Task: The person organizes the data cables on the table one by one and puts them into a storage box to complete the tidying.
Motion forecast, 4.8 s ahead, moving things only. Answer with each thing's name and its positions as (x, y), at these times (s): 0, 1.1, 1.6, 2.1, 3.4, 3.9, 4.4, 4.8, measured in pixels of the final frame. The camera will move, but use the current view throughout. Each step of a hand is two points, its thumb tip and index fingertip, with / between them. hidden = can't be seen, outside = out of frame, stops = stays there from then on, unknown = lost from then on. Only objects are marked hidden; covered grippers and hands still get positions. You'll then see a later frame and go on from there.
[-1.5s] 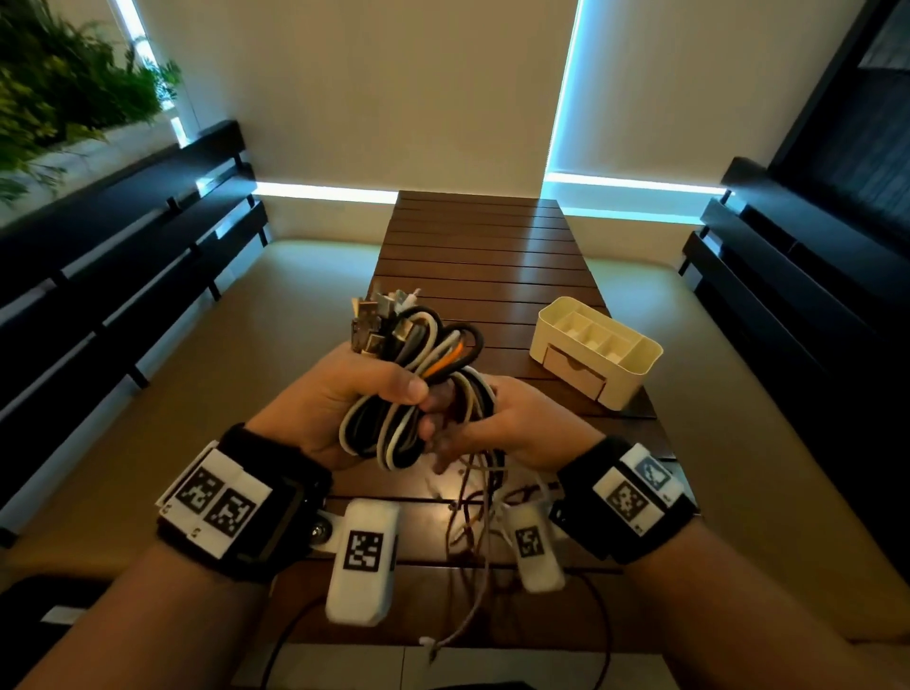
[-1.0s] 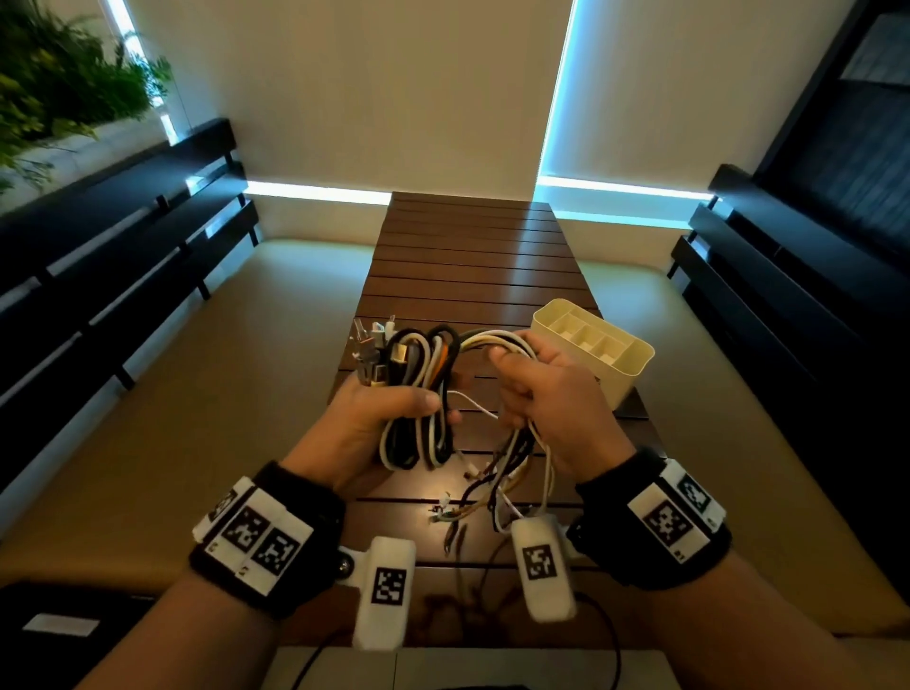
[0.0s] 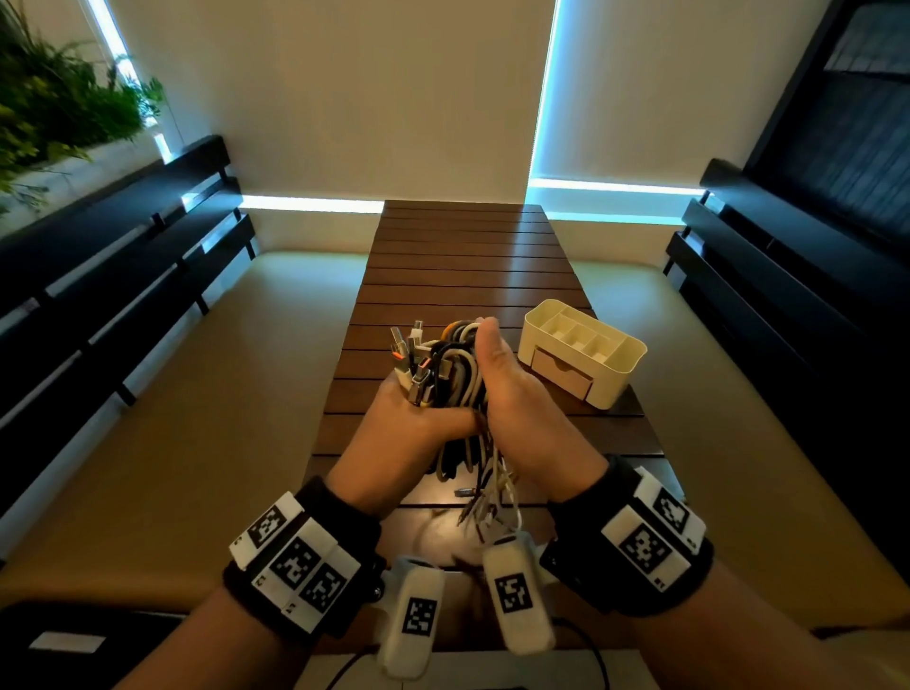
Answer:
bundle of black, white and orange data cables: (452, 387) (396, 374) (405, 370) (431, 386) (387, 347) (398, 358) (434, 368) (432, 373)
left hand: (479, 418)/(484, 400) (431, 380)/(429, 367) (439, 372)/(442, 348) (466, 402)/(476, 370) (410, 337)/(410, 336) (429, 360)/(430, 354) (468, 367)/(470, 372) (456, 375)/(458, 370)
right hand: (482, 317)/(459, 319) (421, 490)/(411, 406) (429, 373)/(436, 360) (456, 378)/(475, 333) (440, 428)/(450, 433) (454, 488)/(462, 386) (481, 367)/(482, 349) (499, 358)/(514, 318)

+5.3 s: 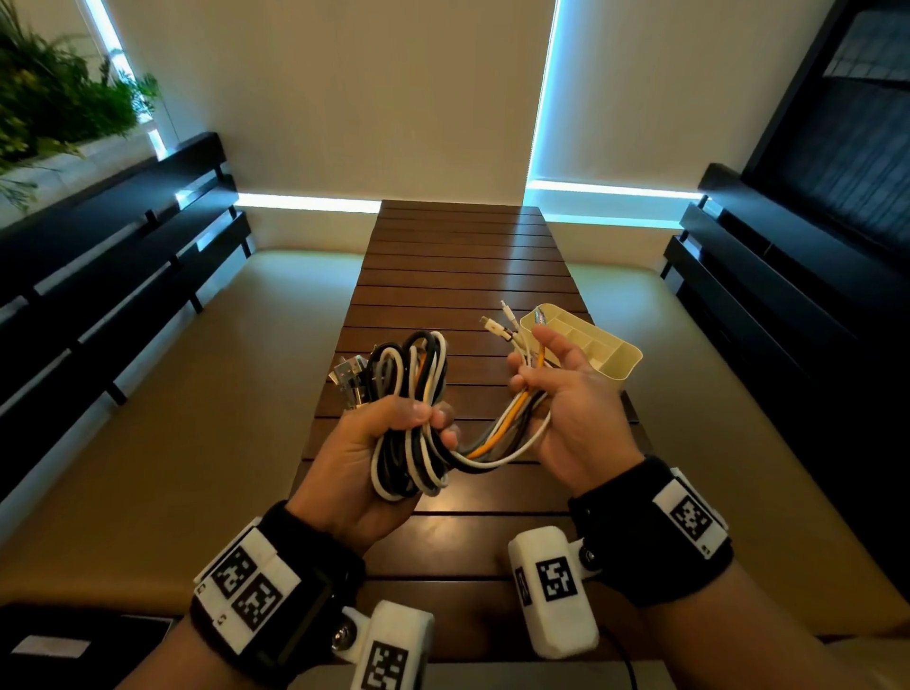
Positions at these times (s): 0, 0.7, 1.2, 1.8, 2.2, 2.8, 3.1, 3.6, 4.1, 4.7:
bundle of black, white and orange data cables: (411, 405) (408, 391) (398, 371) (392, 346) (416, 372) (412, 356) (382, 345) (365, 370) (418, 416) (414, 412)
left hand: (437, 421)/(435, 407) (428, 398)/(433, 391) (421, 367)/(428, 370) (421, 352)/(424, 341) (450, 381)/(451, 358) (447, 360)/(454, 350) (408, 334)/(405, 335) (393, 358)/(388, 363) (437, 408)/(473, 383) (435, 407)/(462, 390)
right hand: (521, 371)/(528, 324) (479, 384)/(479, 387) (427, 467)/(411, 396) (410, 453)/(429, 482) (483, 351)/(476, 295) (426, 404)/(445, 328) (421, 465)/(404, 419) (463, 448)/(462, 441) (466, 410)/(473, 378) (454, 395)/(463, 368)

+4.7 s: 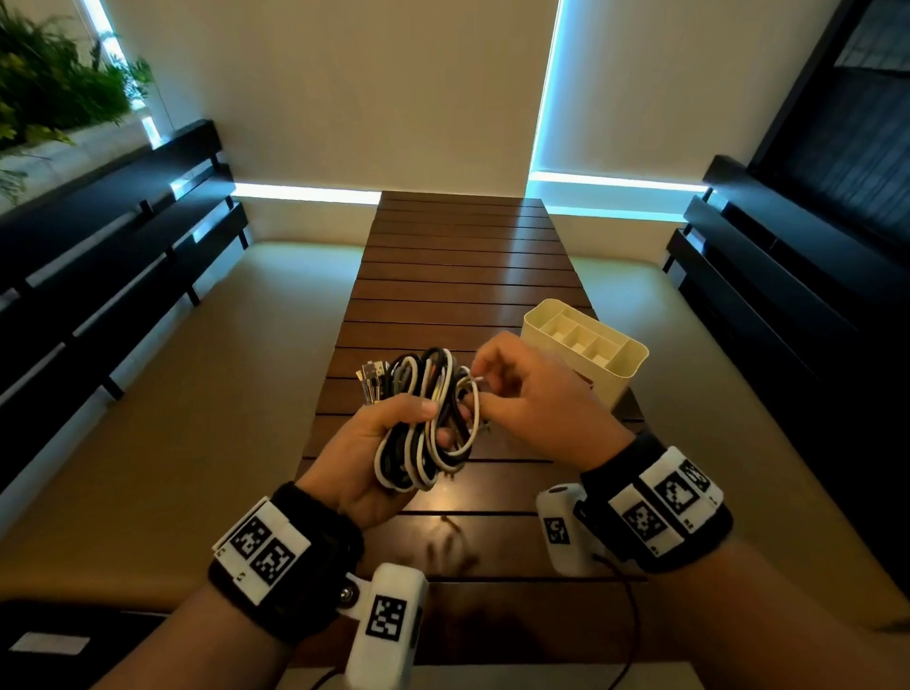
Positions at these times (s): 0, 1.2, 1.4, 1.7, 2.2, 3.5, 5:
bundle of black, white and orange data cables: (421, 415) (408, 401) (400, 396) (390, 386) (393, 401) (380, 423) (433, 410)
left hand: (444, 412)/(471, 393) (430, 401)/(441, 371) (425, 391)/(444, 369) (408, 382)/(428, 377) (412, 398)/(439, 385) (414, 442)/(441, 383) (462, 421)/(475, 387)
right hand: (462, 397)/(472, 370) (441, 418)/(411, 405) (455, 402)/(438, 389) (443, 413)/(442, 418) (420, 413)/(419, 410) (429, 381)/(409, 370) (490, 308)/(438, 328)

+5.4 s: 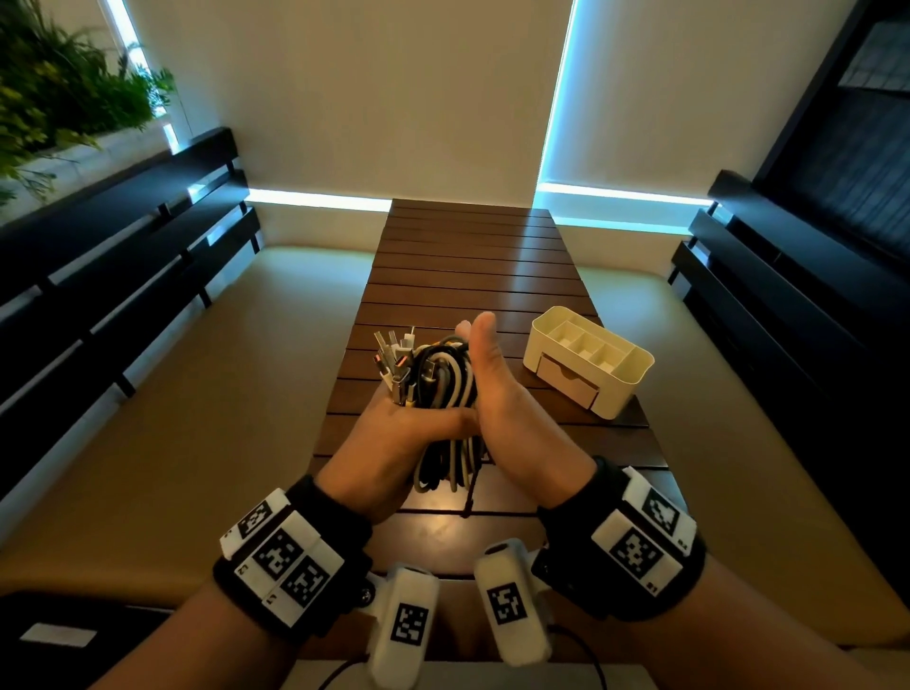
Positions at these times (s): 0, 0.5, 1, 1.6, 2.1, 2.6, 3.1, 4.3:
bundle of black, white and orange data cables: (442, 401) (433, 396) (417, 390) (412, 399) (418, 402) (380, 377) (405, 384) (406, 385)
left hand: (480, 415)/(480, 387) (467, 403)/(479, 371) (448, 383)/(455, 355) (441, 401)/(451, 363) (447, 406)/(460, 367) (406, 366)/(421, 353) (430, 378)/(446, 361) (437, 385)/(447, 358)
right hand: (469, 310)/(445, 311) (457, 317)/(448, 299) (495, 316)/(446, 318) (454, 379)/(444, 375) (443, 390)/(478, 395) (463, 392)/(461, 430) (484, 381)/(483, 370) (445, 381)/(419, 387)

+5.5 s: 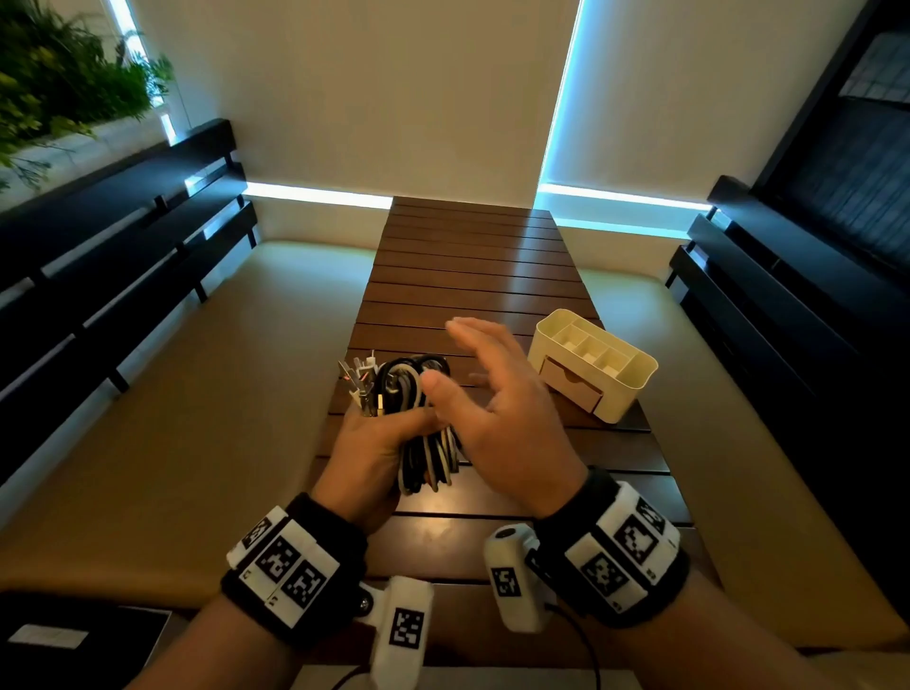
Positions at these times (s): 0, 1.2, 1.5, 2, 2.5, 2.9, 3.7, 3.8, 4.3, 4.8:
bundle of black, white and orange data cables: (411, 415) (347, 485) (355, 453) (380, 424) (384, 442) (380, 463) (373, 470) (376, 468) (365, 475) (369, 481)
cream storage box with compartments: (593, 363) (591, 354) (563, 357) (494, 389) (487, 417) (476, 449) (476, 447) (479, 446) (476, 445) (478, 437)
small pink drawer of the storage box: (570, 386) (568, 381) (543, 383) (481, 426) (470, 462) (477, 498) (467, 498) (467, 497) stops
left hand: (442, 407)/(445, 384) (371, 483)/(371, 482) (377, 450)/(374, 444) (400, 425)/(397, 420) (408, 443)/(406, 434) (409, 463)/(401, 452) (397, 471)/(399, 469) (397, 470)/(400, 467) (386, 475)/(391, 467) (391, 481)/(394, 473)
right hand: (430, 374)/(443, 323) (596, 367)/(594, 363) (570, 371)/(566, 376) (504, 414)/(507, 419) (484, 445)/(483, 444) (485, 468)/(496, 414) (504, 484)/(502, 478) (501, 483)/(503, 463) (509, 496)/(513, 447) (513, 502)/(510, 494)

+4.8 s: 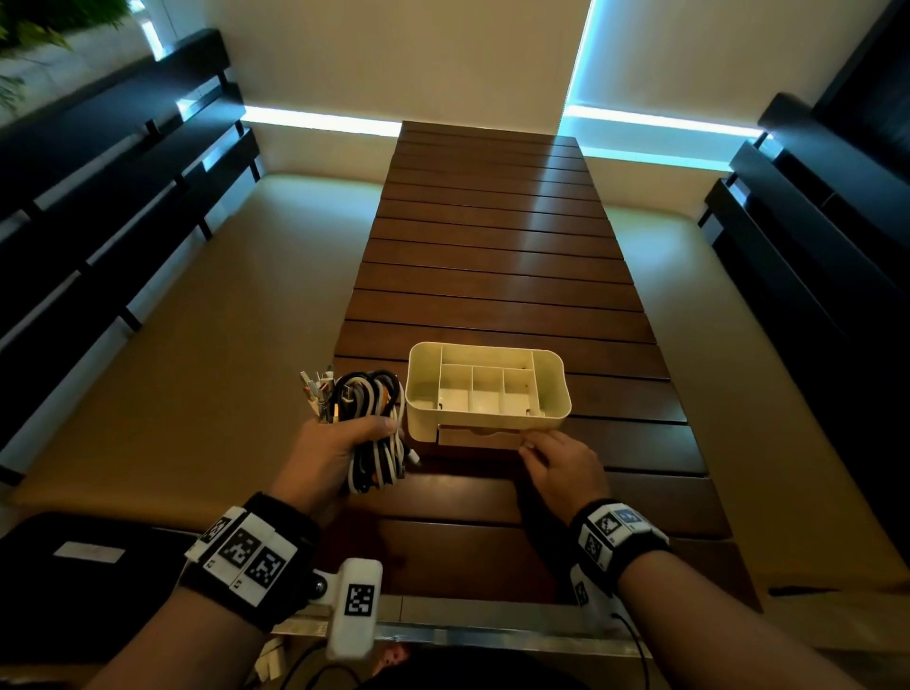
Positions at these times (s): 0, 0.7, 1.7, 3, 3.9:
bundle of black, white and orange data cables: (370, 427) (374, 429) (514, 427) (514, 468) (503, 485)
left hand: (392, 427)/(397, 419) (398, 429)/(399, 420) (506, 475)/(503, 397) (527, 479)/(510, 435) (502, 499)/(494, 445)
right hand: (522, 449)/(519, 440) (514, 462)/(518, 464) (542, 430)/(542, 384) (512, 464)/(506, 437) (508, 484)/(504, 442)

